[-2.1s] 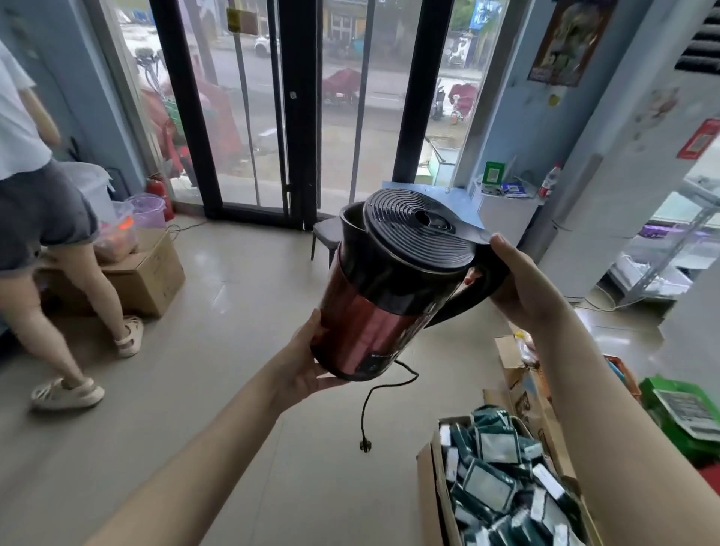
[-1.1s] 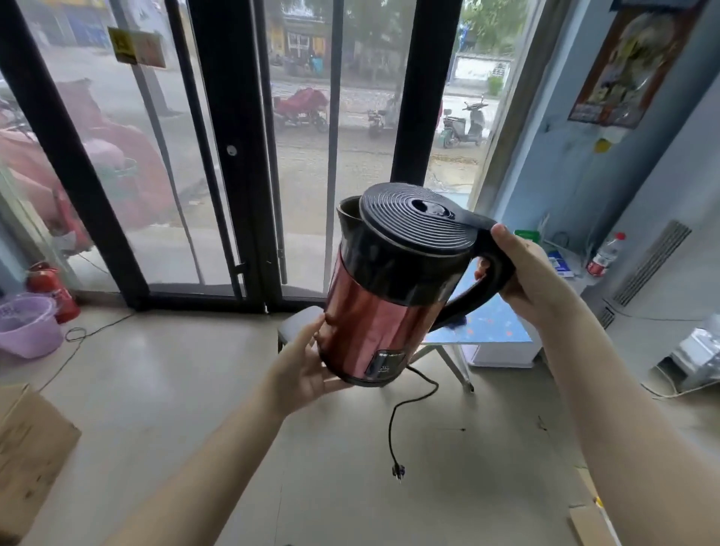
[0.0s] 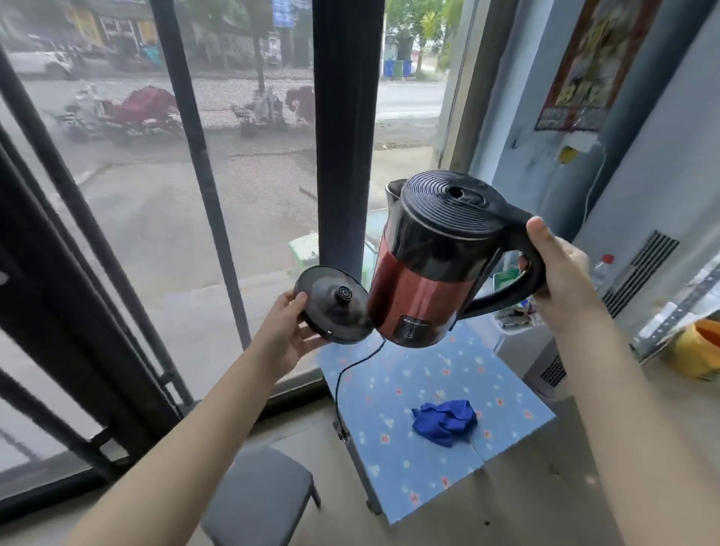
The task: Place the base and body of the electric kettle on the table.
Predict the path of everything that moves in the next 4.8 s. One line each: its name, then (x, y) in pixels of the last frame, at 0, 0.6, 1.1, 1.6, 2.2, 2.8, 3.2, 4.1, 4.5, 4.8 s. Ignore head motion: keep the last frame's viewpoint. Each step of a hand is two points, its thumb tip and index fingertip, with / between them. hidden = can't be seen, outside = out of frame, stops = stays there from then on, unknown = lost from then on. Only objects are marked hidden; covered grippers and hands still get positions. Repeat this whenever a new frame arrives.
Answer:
red and black electric kettle: (436, 261) (497, 229) (510, 272) (481, 287) (446, 307) (440, 319) (440, 321) (411, 342) (421, 342) (425, 334)
round black kettle base with cord: (335, 304) (398, 216) (427, 243) (427, 263) (411, 300) (404, 314) (405, 319) (387, 333) stops
left hand: (308, 294)/(313, 294) (373, 220)/(379, 221) (402, 260)/(407, 260) (409, 282)/(411, 283) (397, 314)/(394, 312) (398, 319)/(396, 317) (402, 322)/(404, 313) (383, 335)/(387, 332) (393, 331)/(395, 334) (399, 328)/(403, 332)
right hand: (539, 213)/(523, 238) (571, 210)/(567, 224) (567, 263)/(565, 270) (521, 288)/(518, 295) (475, 300)/(476, 317) (470, 313)/(468, 320) (465, 314)/(465, 320) (432, 337)/(439, 345) (448, 339)/(445, 346) (450, 331)/(448, 340)

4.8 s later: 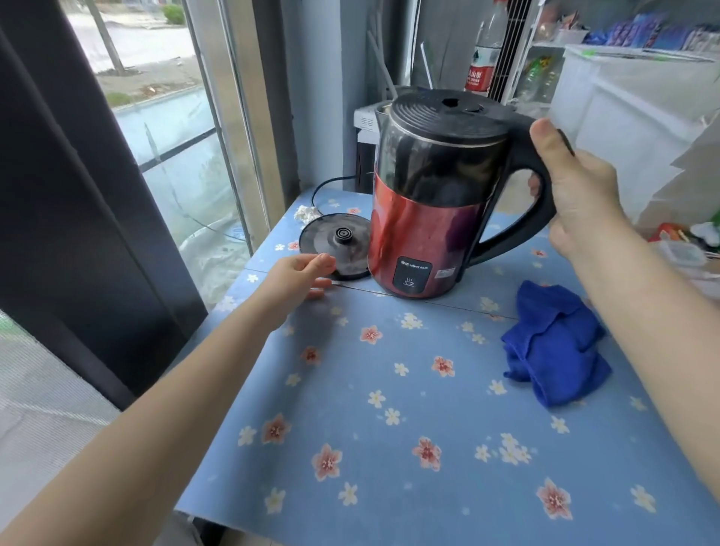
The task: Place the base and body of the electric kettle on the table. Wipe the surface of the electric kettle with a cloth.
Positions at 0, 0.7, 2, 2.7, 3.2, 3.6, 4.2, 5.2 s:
red and black electric kettle: (436, 197) (460, 206) (474, 314) (477, 299) (488, 313) (484, 319) (480, 332) (443, 313)
blue cloth: (555, 342) (555, 342) (555, 342) (555, 342) (555, 342) (551, 368) (560, 345) (467, 355)
left hand: (326, 255)/(334, 262) (339, 229)/(349, 250) (418, 320)/(414, 279) (422, 324)/(373, 268) (455, 245)/(430, 173) (476, 271)/(442, 198) (481, 293)/(445, 213) (434, 271)/(425, 188)
right hand: (537, 113)/(534, 145) (572, 107)/(560, 143) (619, 183)/(589, 210) (628, 238)/(581, 242) (578, 367)/(584, 341) (562, 392)/(585, 402) (606, 353)/(648, 383) (481, 363)/(494, 370)

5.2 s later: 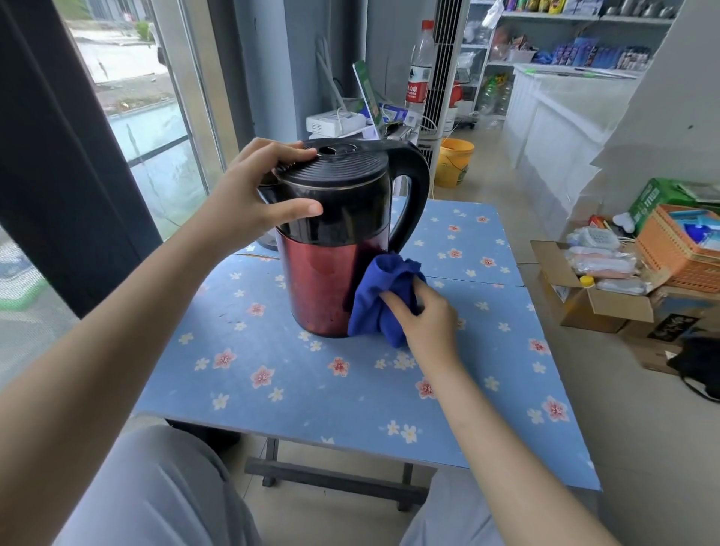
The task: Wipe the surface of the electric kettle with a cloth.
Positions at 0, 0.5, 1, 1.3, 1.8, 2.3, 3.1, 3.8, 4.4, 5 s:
red and black electric kettle: (335, 239) (328, 240) (324, 242) (316, 245) (310, 247) (321, 246) (332, 245) (329, 244) (320, 245) (313, 241)
blue cloth: (382, 295) (370, 241) (362, 294) (360, 231) (352, 303) (366, 296) (383, 287) (372, 275) (364, 225) (360, 208)
left hand: (321, 206)/(318, 156) (322, 202)/(319, 153) (320, 196)/(308, 156) (305, 190)/(304, 154) (309, 199)/(293, 163) (340, 225)/(322, 181) (320, 205)/(325, 149) (326, 194)/(320, 141) (281, 183)/(297, 159) (254, 155)/(243, 190)
right hand: (384, 292)/(394, 297) (368, 216)/(394, 194) (356, 291)/(370, 273) (355, 222)/(379, 185) (346, 299)/(363, 273) (361, 290)/(375, 265) (378, 282)/(387, 273) (365, 265)/(391, 230) (370, 204)/(386, 172) (325, 207)/(342, 168)

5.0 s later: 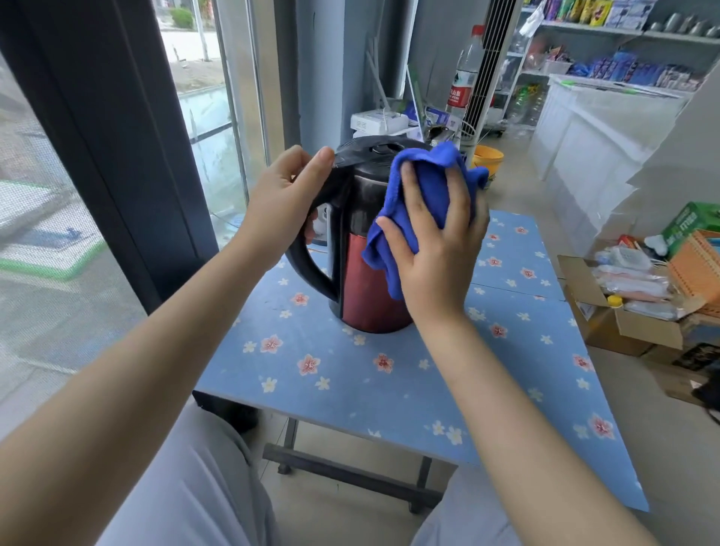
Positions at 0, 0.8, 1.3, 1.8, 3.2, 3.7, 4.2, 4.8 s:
red and black electric kettle: (375, 236) (374, 234) (379, 228) (379, 235) (388, 224) (377, 237) (377, 232) (382, 237)
blue cloth: (422, 208) (404, 232) (394, 284) (418, 181) (372, 272) (415, 184) (406, 213) (396, 284)
left hand: (330, 149)/(312, 182) (325, 149)/(311, 176) (324, 148)/(314, 182) (328, 151)/(307, 184) (298, 160)/(307, 186) (297, 161)/(304, 188) (297, 162)/(302, 190) (291, 141)/(308, 187)
right hand: (392, 204)/(412, 167) (376, 258)/(373, 210) (364, 306)/(357, 268) (388, 129)/(386, 144) (351, 302)/(343, 275) (391, 187)/(403, 142) (415, 182)/(441, 167) (432, 247)/(426, 233)

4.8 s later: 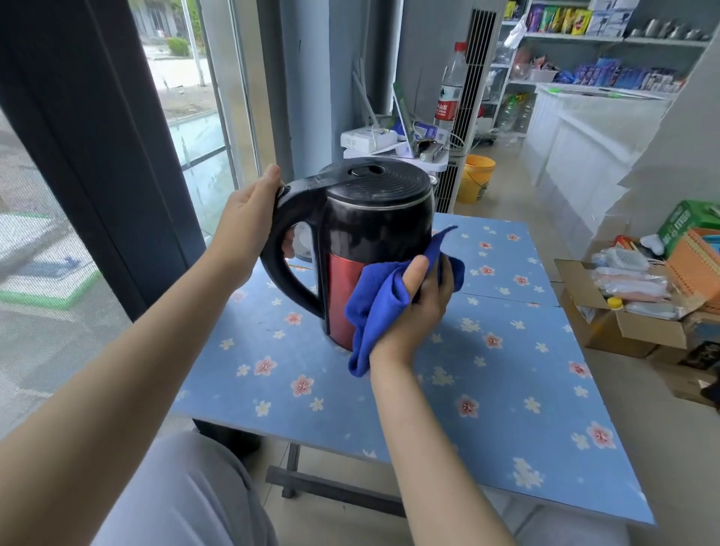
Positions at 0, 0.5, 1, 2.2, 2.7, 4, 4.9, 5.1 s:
red and black electric kettle: (371, 253) (360, 248) (370, 255) (354, 265) (347, 257) stops
blue cloth: (388, 298) (398, 240) (407, 292) (416, 248) (377, 318) (407, 267) (373, 326) (378, 313)
left hand: (277, 165)/(295, 208) (310, 148)/(303, 181) (311, 154)/(306, 183) (343, 190)/(328, 171) (322, 166)/(320, 172) (321, 170)/(333, 165) (349, 208)/(324, 162) (341, 209)/(324, 162)
right hand: (420, 261)/(415, 247) (428, 193)/(417, 193) (442, 246)/(431, 228) (451, 179)/(416, 169) (418, 273)/(404, 259) (438, 199)/(415, 229) (413, 243)/(424, 212) (425, 225)/(412, 211)

